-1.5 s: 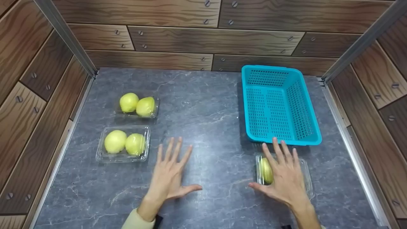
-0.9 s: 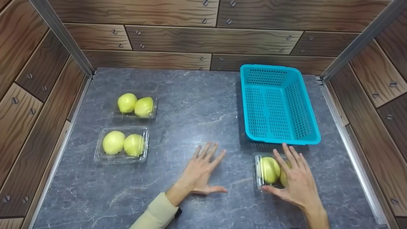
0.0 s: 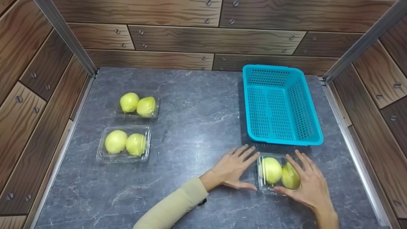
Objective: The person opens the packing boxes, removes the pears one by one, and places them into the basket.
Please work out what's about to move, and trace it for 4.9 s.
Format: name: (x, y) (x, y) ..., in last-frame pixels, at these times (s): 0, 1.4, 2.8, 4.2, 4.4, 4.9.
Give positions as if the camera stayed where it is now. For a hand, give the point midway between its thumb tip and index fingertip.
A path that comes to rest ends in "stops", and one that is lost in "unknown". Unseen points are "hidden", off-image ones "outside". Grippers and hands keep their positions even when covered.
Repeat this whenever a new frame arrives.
clear plastic clamshell box: (284, 174) (256, 169) (229, 164) (210, 145) (209, 143) (208, 140)
yellow-green pear: (291, 176) (263, 171) (237, 164) (216, 144) (215, 141) (214, 139)
left hand: (261, 172) (242, 168) (216, 162) (198, 145) (197, 143) (195, 141)
right hand: (284, 174) (255, 170) (228, 164) (210, 145) (209, 143) (209, 140)

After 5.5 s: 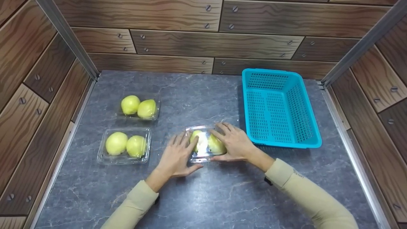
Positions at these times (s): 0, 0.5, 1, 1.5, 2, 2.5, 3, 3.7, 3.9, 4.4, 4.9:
yellow-green pear: (217, 144) (218, 143) (217, 143) (215, 145) (214, 147) (213, 149) (212, 151) (210, 151) stops
left hand: (206, 152) (212, 154) (210, 154) (207, 152) (207, 152) (206, 151) (203, 154) (201, 150) (198, 146) (190, 139) (186, 146)
right hand: (216, 146) (216, 147) (218, 147) (219, 150) (219, 151) (218, 154) (218, 157) (217, 157) stops

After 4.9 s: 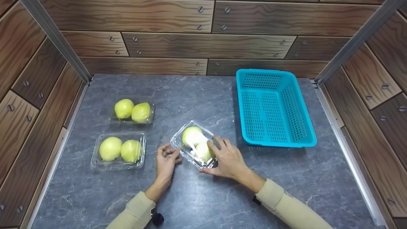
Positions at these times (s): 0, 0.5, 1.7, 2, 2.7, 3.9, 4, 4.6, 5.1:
left hand: (182, 149) (185, 152) (190, 154) stops
right hand: (210, 158) (209, 157) (215, 157) (220, 158) (222, 158) (217, 164) stops

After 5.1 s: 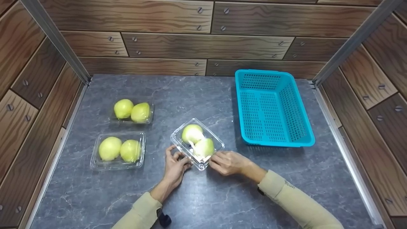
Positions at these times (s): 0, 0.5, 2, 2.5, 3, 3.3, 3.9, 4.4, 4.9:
left hand: (191, 154) (191, 154) (191, 154) (191, 155) (190, 155) (191, 155) (184, 152) (175, 140) (176, 134)
right hand: (217, 163) (217, 162) (216, 161) (216, 162) (217, 157) (222, 148) (227, 144) (228, 139) (229, 133)

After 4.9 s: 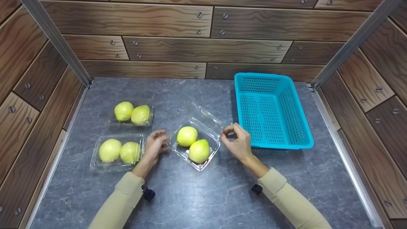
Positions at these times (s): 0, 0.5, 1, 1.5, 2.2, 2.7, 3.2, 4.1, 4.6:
left hand: (175, 137) (179, 135) (180, 137) (179, 142) (177, 149) (178, 151) stops
right hand: (229, 136) (229, 132) (227, 130) (225, 124) (222, 117) (221, 116) (220, 116) (219, 122) (219, 123)

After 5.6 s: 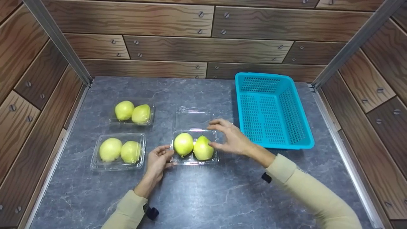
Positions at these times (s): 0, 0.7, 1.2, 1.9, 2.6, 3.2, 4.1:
right hand: (213, 140) (210, 156) (209, 156) (206, 155) (205, 154) (208, 151) (204, 153)

